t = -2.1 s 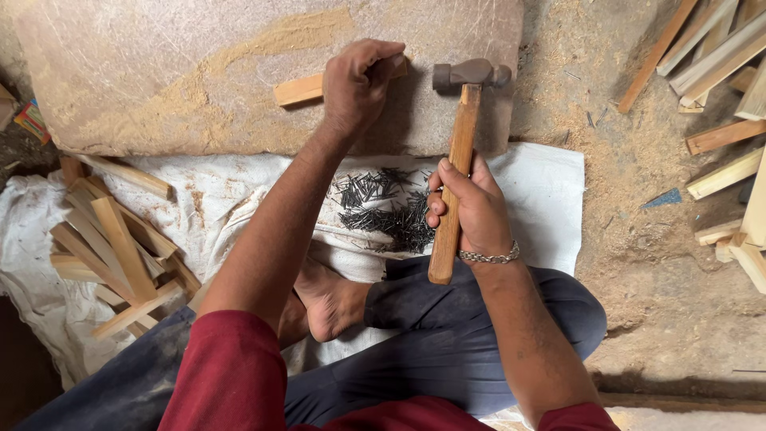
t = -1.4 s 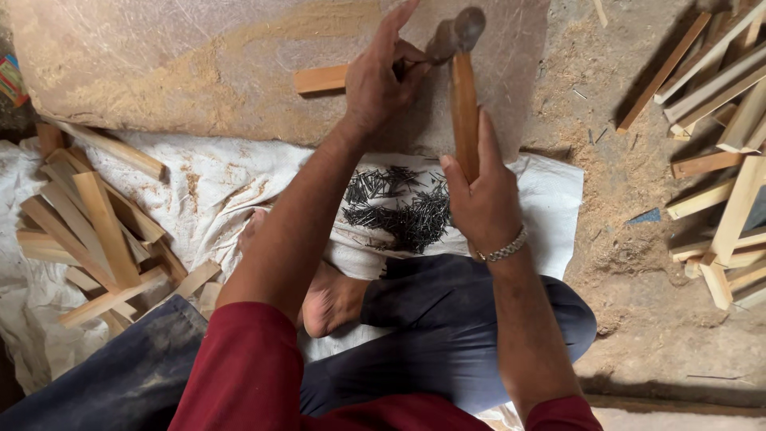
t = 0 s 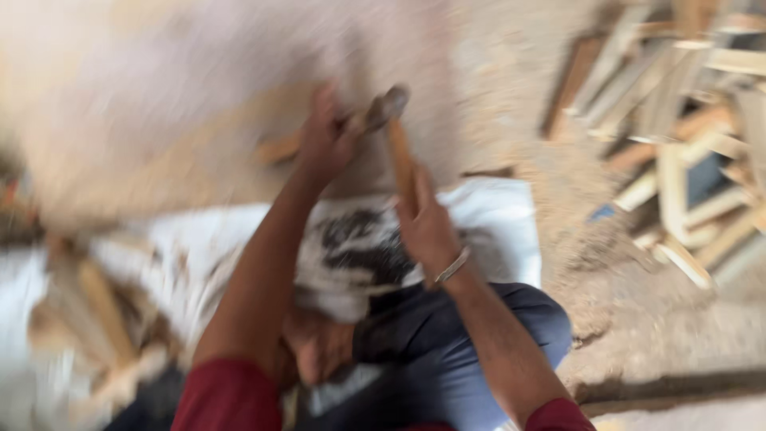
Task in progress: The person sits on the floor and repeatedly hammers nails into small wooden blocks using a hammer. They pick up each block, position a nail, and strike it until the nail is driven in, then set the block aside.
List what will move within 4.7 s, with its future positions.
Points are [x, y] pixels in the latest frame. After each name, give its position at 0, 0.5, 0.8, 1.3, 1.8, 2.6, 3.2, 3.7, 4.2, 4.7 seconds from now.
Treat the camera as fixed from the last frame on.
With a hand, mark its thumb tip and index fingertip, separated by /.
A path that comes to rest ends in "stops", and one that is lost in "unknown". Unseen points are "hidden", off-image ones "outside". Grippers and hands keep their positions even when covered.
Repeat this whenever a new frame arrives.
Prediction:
ball-peen hammer with wooden handle: [401, 156] [433, 186] [425, 185] [444, 185] [430, 184] [453, 168] [459, 169] [454, 163] [449, 163] [447, 170]
orange-brown wooden block: [299, 142] [345, 118] [333, 154] [369, 140] [342, 131] [342, 131] [342, 131] [342, 131] [336, 122] [357, 129]
left hand: [354, 123]/[337, 85] [305, 85]/[284, 89] [294, 156]/[271, 135] [347, 148]/[348, 126] [357, 247]/[359, 231] [392, 255]/[383, 253] [386, 213]/[393, 204] [393, 109]/[398, 99] [386, 106]/[391, 97] [395, 91]/[396, 80]
right hand: [391, 194]/[420, 148] [420, 194]/[423, 184] [408, 201]/[417, 195] [431, 190]/[429, 183] [419, 187]/[427, 175] [442, 177]/[442, 176] [446, 181]/[446, 179] [441, 175]/[441, 167] [436, 173]/[436, 164] [432, 180]/[434, 174]

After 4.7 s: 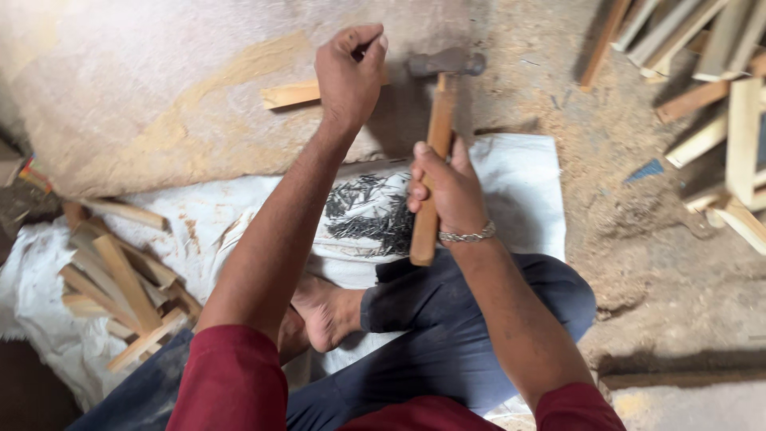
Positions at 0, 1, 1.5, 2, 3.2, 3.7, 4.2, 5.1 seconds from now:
ball-peen hammer with wooden handle: [439, 132] [450, 135] [459, 125] [463, 112] [454, 63] [474, 86] [463, 105] [484, 114]
orange-brown wooden block: [316, 91] [316, 91] [316, 91] [328, 67] [306, 54] [305, 51] [338, 50] hidden
left hand: [383, 39]/[384, 26] [386, 232]/[382, 230] [369, 126]/[371, 122] [393, 48]/[392, 37] [397, 39]/outside [373, 45]/outside [380, 53]/[365, 13] unknown
right hand: [420, 144]/[427, 136] [434, 144]/[437, 137] [440, 137]/[444, 129] [444, 127]/[449, 118] [428, 122]/[473, 64] [433, 125]/[482, 71] [440, 127]/[451, 111] [472, 115]/[468, 109]

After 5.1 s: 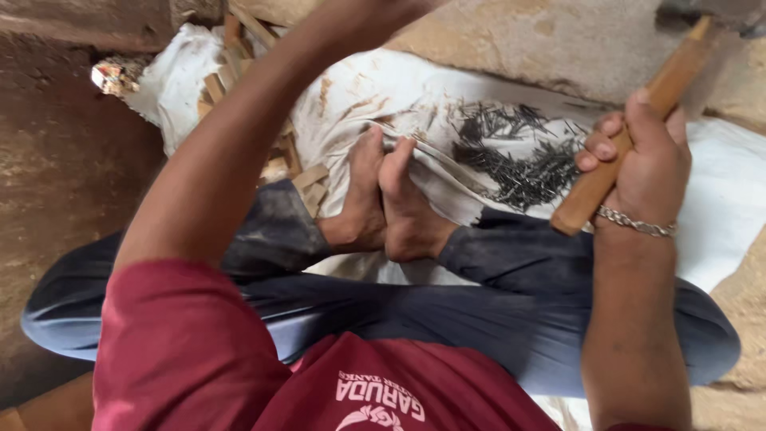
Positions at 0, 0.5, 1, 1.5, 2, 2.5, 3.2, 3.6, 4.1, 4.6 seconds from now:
ball-peen hammer with wooden handle: [656, 96] [654, 88] [639, 94] [638, 91] [634, 94] [639, 95] [642, 94] [645, 91] [638, 89] [665, 39]
yellowish wooden block: [234, 120] [235, 126] outside outside outside outside outside outside outside outside
right hand: [641, 90]/[639, 83] [633, 91]/[638, 81] [621, 98]/[621, 95] [613, 92]/[616, 94] [614, 92]/[613, 91] [619, 93]/[622, 86] [619, 92]/[620, 88] [622, 91]/[625, 87] [612, 88]/[612, 92] [600, 91]/[697, 44]

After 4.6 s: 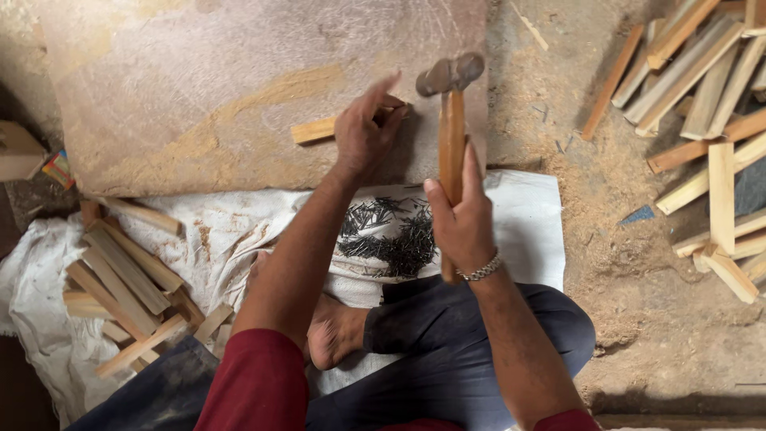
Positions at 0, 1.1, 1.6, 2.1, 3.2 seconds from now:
ball-peen hammer with wooden handle: [451, 144] [442, 146] [451, 167] [454, 162] [456, 163]
left hand: [405, 112]/[397, 80] [379, 107]/[359, 53] [400, 120]/[405, 108] [286, 77]/[274, 92] [406, 246]/[403, 228]
right hand: [430, 183]/[470, 141] [424, 182]/[461, 137] [435, 167]/[440, 151] [440, 161]/[440, 160] [446, 157]/[443, 153]

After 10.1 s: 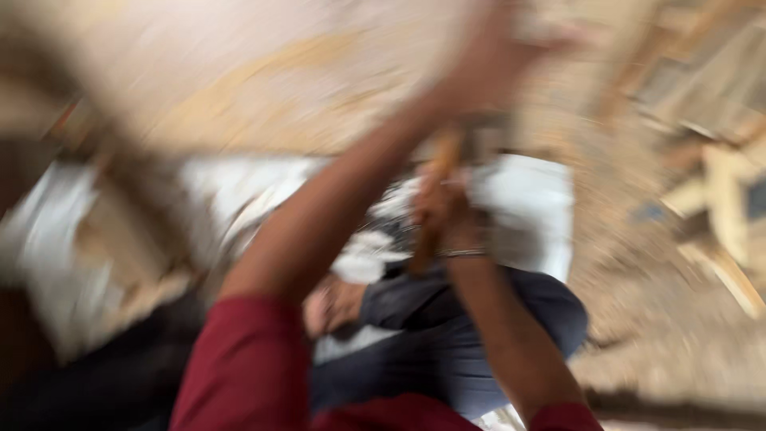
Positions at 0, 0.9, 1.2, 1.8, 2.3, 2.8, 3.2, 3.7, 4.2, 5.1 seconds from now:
ball-peen hammer with wooden handle: [443, 168] [448, 152] [451, 154] [456, 155] [454, 155] [453, 156] [456, 159] [455, 158] [455, 150] [426, 106]
pale wooden block: hidden [132, 174] [129, 118] [342, 87] [340, 88] [340, 88] [340, 88] [340, 88] [336, 83] [319, 78]
left hand: [568, 44]/outside [161, 176]/[165, 173] [180, 147]/[169, 129] [313, 91]/[301, 85] [416, 243]/[412, 233] [406, 235]/[397, 226] [401, 211]/[401, 210] [390, 89]/[392, 90] [389, 65]/[396, 62] [400, 74]/[373, 18]
right hand: [423, 171]/[429, 169] [435, 156]/[440, 152] [441, 155]/[447, 152] [445, 155]/[448, 148] [441, 154]/[445, 151] [438, 155]/[444, 155] [440, 160]/[446, 158] [439, 157]/[444, 152] [437, 153]/[444, 150] [411, 143]/[448, 91]

